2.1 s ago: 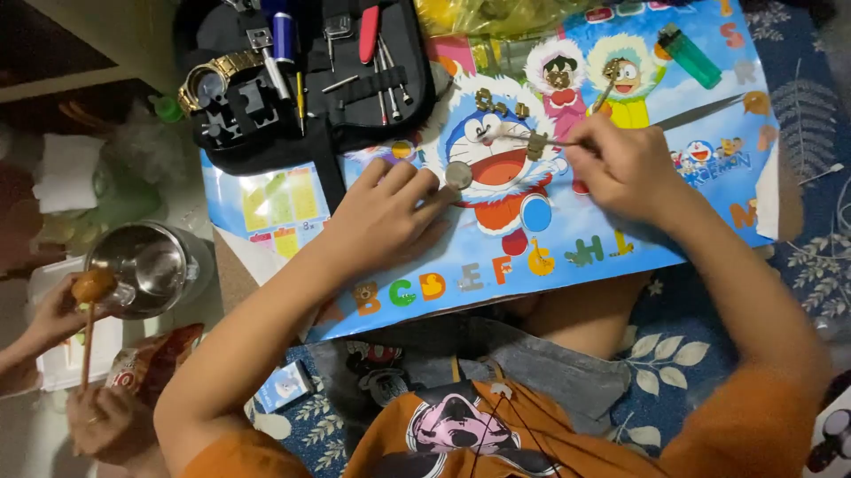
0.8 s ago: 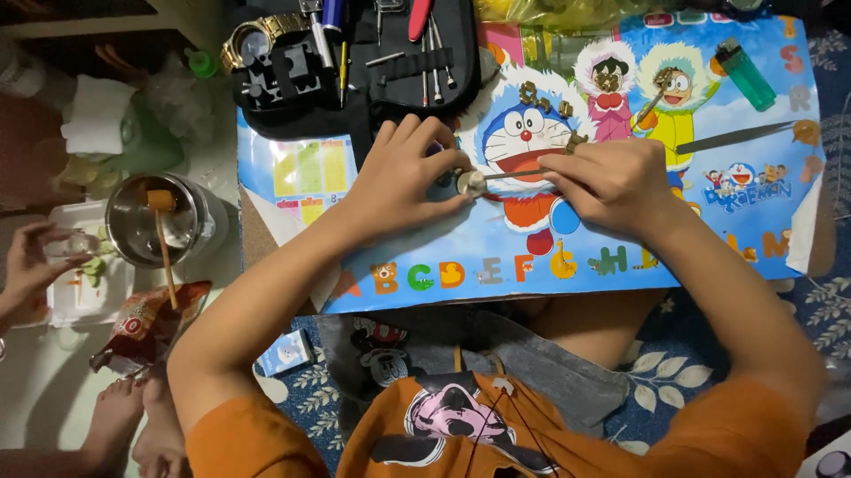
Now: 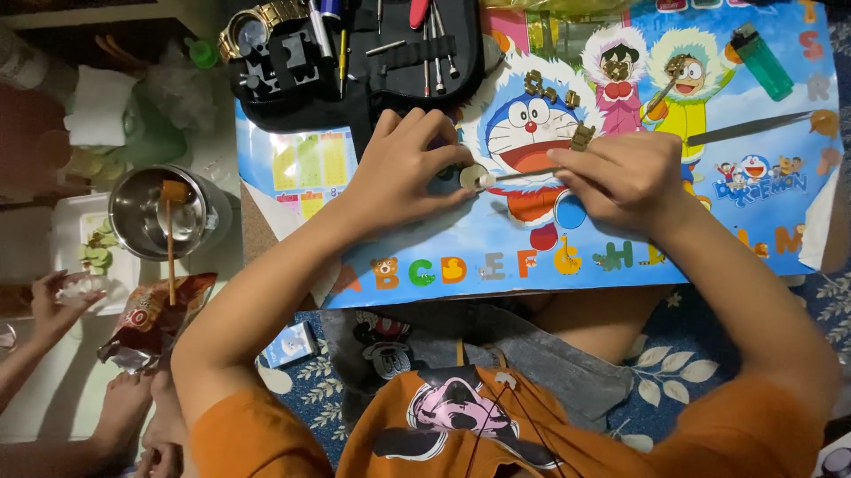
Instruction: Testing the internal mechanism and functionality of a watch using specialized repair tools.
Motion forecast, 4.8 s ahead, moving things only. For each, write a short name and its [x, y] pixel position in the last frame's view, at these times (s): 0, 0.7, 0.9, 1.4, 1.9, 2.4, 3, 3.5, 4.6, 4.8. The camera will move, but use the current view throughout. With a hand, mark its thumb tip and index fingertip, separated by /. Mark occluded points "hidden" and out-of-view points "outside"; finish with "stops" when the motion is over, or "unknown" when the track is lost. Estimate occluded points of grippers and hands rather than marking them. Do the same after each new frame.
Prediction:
left hand: [473, 190]/[467, 163] [476, 200]/[466, 161] [475, 200]/[465, 160] [478, 202]/[468, 154] [475, 201]/[468, 153] [480, 200]/[478, 124] [481, 198]/[477, 115] [479, 199]/[475, 118] [480, 194]/[467, 149] [476, 190]/[465, 159]
right hand: [557, 169]/[547, 157] [554, 168]/[552, 160] [555, 170]/[552, 159] [563, 161]/[577, 152] [553, 168]/[569, 159] [553, 162]/[569, 158] [553, 164]/[568, 158] [557, 167]/[572, 161] [552, 164]/[538, 154] [550, 165]/[538, 155]

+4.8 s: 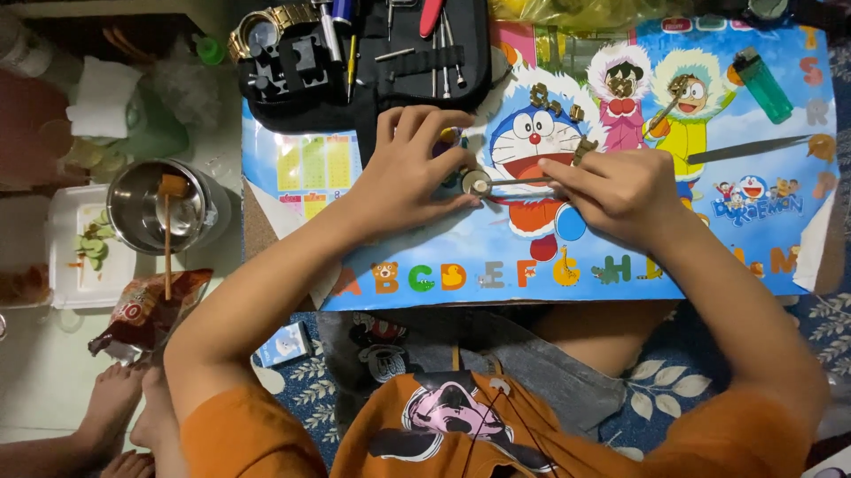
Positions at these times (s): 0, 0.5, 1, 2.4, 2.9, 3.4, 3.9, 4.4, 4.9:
small watchmaker's hammer: [540, 182] [537, 184] [536, 184] [541, 182] [542, 176] [533, 172] [537, 172] [540, 161] [542, 172]
left hand: [481, 199]/[471, 167] [480, 201]/[464, 168] [479, 198]/[466, 164] [478, 199]/[468, 172] [582, 452]/[642, 442] [158, 286]/[155, 282] [135, 291]/[157, 300] [353, 357]/[358, 370] [558, 318]/[571, 298]
right hand: [554, 177]/[543, 166] [554, 181]/[542, 170] [553, 183]/[541, 167] [557, 177]/[552, 171] [558, 173]/[557, 165] [548, 172]/[548, 164] [551, 170]/[551, 162] [550, 162]/[550, 151] [601, 177]/[606, 195]

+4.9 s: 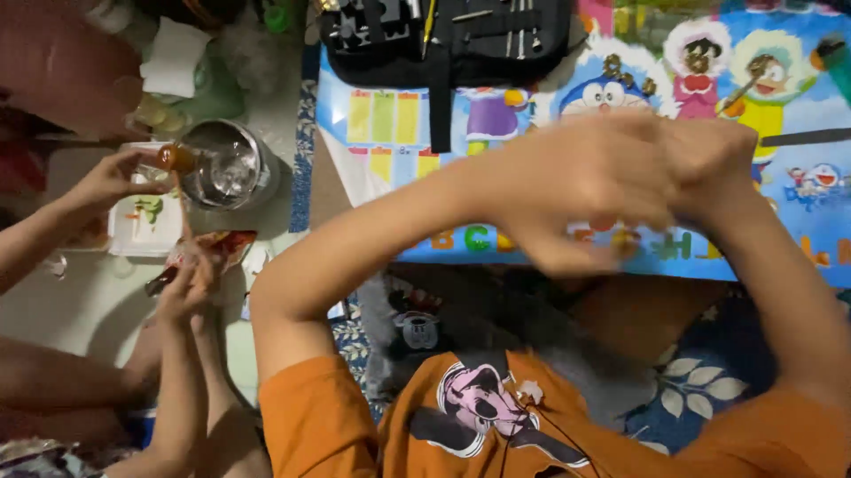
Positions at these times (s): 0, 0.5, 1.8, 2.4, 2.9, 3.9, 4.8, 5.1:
left hand: [642, 251]/[650, 240] [536, 158]/[521, 125] [528, 87]/[552, 96] [545, 130]/[542, 110] [534, 168]/[543, 130] [534, 165]/[538, 131] stops
right hand: [666, 151]/[669, 170] [632, 148]/[629, 153] [625, 145]/[614, 137] [628, 146]/[615, 134] [625, 147]/[617, 143] [624, 142]/[620, 139] [628, 146]/[624, 145] [636, 144]/[625, 143]

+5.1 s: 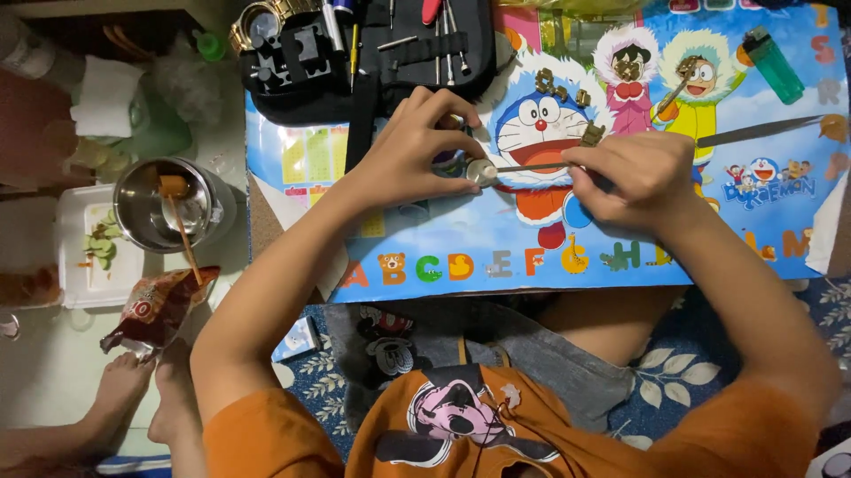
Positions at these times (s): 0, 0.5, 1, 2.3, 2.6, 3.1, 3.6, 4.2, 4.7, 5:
left hand: [482, 189]/[480, 160] [478, 187]/[476, 158] [479, 188]/[476, 159] [481, 188]/[485, 147] [480, 187]/[483, 135] [479, 188]/[483, 130] [480, 188]/[481, 151] [480, 188]/[478, 155] [482, 188]/[471, 159] [481, 188]/[469, 158]

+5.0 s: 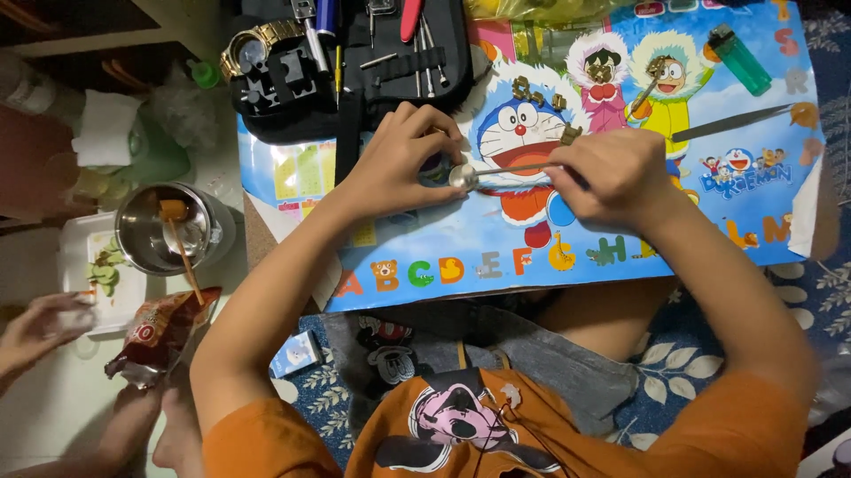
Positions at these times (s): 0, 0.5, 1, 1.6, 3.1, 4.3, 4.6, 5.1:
small watchmaker's hammer: [529, 167] [529, 167] [532, 167] [529, 167] [572, 89] [709, 45] [700, 43] [650, 49]
round metal watch case back: [463, 178] [463, 178] [464, 178] [463, 179] [453, 148] hidden hidden hidden
left hand: [466, 192]/[452, 165] [465, 191]/[455, 163] [466, 190]/[457, 165] [463, 192]/[455, 166] [457, 163]/[440, 137] [324, 50]/[284, 56] [321, 49]/[291, 52] [297, 39]/[282, 49]
right hand: [546, 166]/[551, 164] [545, 164]/[556, 164] [547, 164]/[561, 163] [545, 165]/[557, 165] [599, 101]/[599, 94] [689, 76]/[720, 47] [680, 65]/[703, 35] [652, 77]/[675, 36]

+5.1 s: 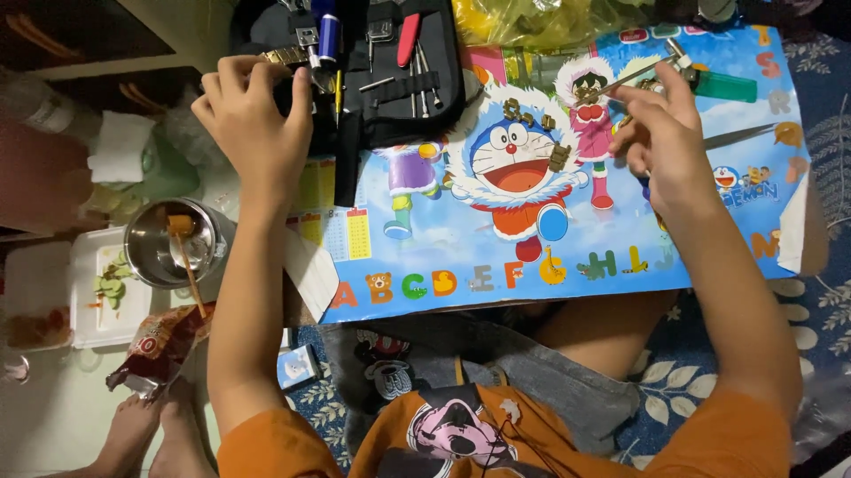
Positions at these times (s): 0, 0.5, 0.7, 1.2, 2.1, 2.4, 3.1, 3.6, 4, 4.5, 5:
small watchmaker's hammer: [636, 76] [623, 104] [627, 99] [626, 101] [672, 70] [660, 73] stops
small clear plastic bag: hidden hidden hidden hidden [516, 39] [556, 113] [505, 110] [513, 118] [510, 161] [501, 176] [498, 180]
short gold watch band segment: [558, 157] [558, 157] [558, 157] [558, 157] [589, 122] [595, 126] hidden hidden [594, 116] stops
left hand: [300, 68]/[287, 77] outside outside unknown
right hand: [637, 102]/[659, 64] [628, 111]/[631, 89] [613, 112]/[604, 107] [604, 117]/[596, 111] [607, 111]/[616, 96] [607, 108]/[598, 103] [520, 123]/[516, 118] [539, 120]/[529, 121] [518, 154]/[516, 153] [507, 158]/[500, 157] [506, 161]/[503, 156]

